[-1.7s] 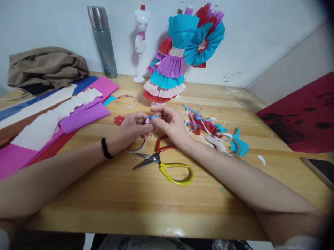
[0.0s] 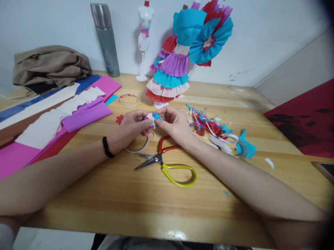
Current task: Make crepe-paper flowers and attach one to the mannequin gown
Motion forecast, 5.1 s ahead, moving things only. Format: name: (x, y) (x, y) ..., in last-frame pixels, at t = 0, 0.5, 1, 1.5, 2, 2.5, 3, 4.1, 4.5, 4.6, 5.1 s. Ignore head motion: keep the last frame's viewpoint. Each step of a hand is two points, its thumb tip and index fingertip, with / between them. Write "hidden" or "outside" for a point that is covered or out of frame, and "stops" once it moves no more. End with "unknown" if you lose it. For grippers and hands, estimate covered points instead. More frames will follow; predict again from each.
left hand: (154, 123)/(152, 123) (155, 124)/(153, 124) (154, 124)/(153, 121) (155, 125)/(153, 120) (157, 125)/(153, 123) (156, 125)/(152, 123) (155, 123)/(152, 121) (154, 117)/(151, 123) stops

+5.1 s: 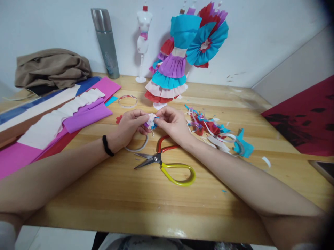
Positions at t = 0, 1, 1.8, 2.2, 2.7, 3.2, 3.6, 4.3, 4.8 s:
left hand: (153, 117)/(149, 122) (154, 126)/(152, 122) (155, 124)/(153, 121) (154, 123)/(151, 121) (153, 117)/(150, 120) (137, 101)/(140, 107) (138, 104)/(141, 110) (119, 80)/(125, 103) (117, 78)/(122, 102)
right hand: (152, 121)/(156, 118) (152, 123)/(155, 116) (154, 122)/(156, 111) (154, 117)/(156, 113) (152, 116)/(157, 115) (155, 118)/(157, 120) (164, 112)/(160, 114) (153, 134)/(155, 137) (161, 113)/(164, 121)

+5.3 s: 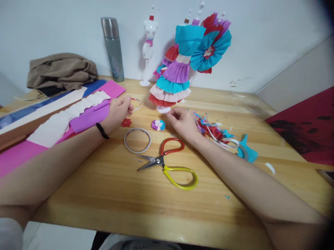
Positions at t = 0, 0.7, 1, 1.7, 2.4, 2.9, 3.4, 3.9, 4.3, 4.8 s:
left hand: (129, 97)/(132, 110) (127, 113)/(126, 117) (132, 118)/(131, 124) unknown
right hand: (168, 115)/(169, 120) (167, 118)/(165, 121) (166, 117)/(165, 121) (165, 119)/(163, 122) (164, 119)/(159, 120) (163, 119)/(157, 120) (165, 119)/(158, 121) (159, 128)/(158, 121) (160, 131)/(163, 123) (162, 132)/(160, 120)

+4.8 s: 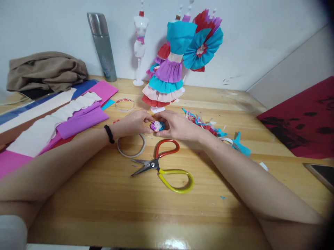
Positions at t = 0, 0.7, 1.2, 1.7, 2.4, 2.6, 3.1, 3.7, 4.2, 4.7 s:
small purple, blue and pink paper flower: (157, 126) (153, 125) (153, 124) (152, 120) (153, 114) (152, 114) (152, 114) (153, 114) (154, 114) (154, 117)
left hand: (153, 131)/(153, 125) (152, 129)/(151, 125) (153, 128)/(156, 121) (152, 127)/(156, 116) (156, 122)/(158, 108) (154, 120)/(157, 109) (153, 121)/(156, 109) (155, 118)/(157, 106) (153, 118)/(157, 106) (155, 122)/(160, 109)
right hand: (157, 133)/(154, 121) (156, 130)/(158, 126) (156, 129)/(160, 127) (157, 125)/(161, 128) (157, 120)/(160, 123) (156, 120)/(161, 123) (160, 119)/(161, 123) (161, 118)/(163, 124) (162, 117)/(163, 119) (161, 117)/(161, 119)

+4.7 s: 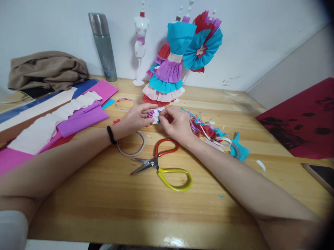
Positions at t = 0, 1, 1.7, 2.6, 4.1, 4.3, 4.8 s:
small purple, blue and pink paper flower: (154, 116) (154, 117) (152, 116) (150, 120) (152, 124) (152, 124) (149, 124)
left hand: (155, 121)/(159, 108) (154, 114)/(157, 111) (152, 113)/(154, 109) (147, 116)/(151, 113) (153, 127)/(152, 131) (153, 126)/(150, 130) (152, 123)/(145, 127)
right hand: (161, 117)/(161, 119) (160, 117)/(162, 122) (159, 122)/(159, 125) (156, 135)/(157, 138) (158, 117)/(159, 120) (159, 130)/(164, 131) (172, 154)/(166, 160)

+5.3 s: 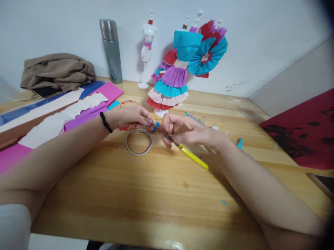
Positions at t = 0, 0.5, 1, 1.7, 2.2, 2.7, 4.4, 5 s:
scissors with red and yellow handles: (176, 142) (166, 125) (165, 123) (164, 125) (166, 123) (167, 121) (160, 166) (160, 166)
thin white tape roll: (139, 142) (139, 142) (139, 142) (139, 142) (139, 142) (139, 142) (139, 142) (145, 137)
left hand: (157, 127)/(150, 129) (160, 124)/(154, 127) (153, 123)/(152, 127) (153, 125)/(151, 127) (153, 132)/(150, 132) (152, 136)/(154, 138) (153, 129)/(155, 130) (154, 112)/(154, 116)
right hand: (172, 143)/(169, 132) (163, 135)/(166, 124) (163, 131)/(164, 122) (163, 130)/(164, 124) (161, 128)/(163, 122) (162, 129)/(165, 119) (164, 154)/(172, 158) (145, 143)/(150, 146)

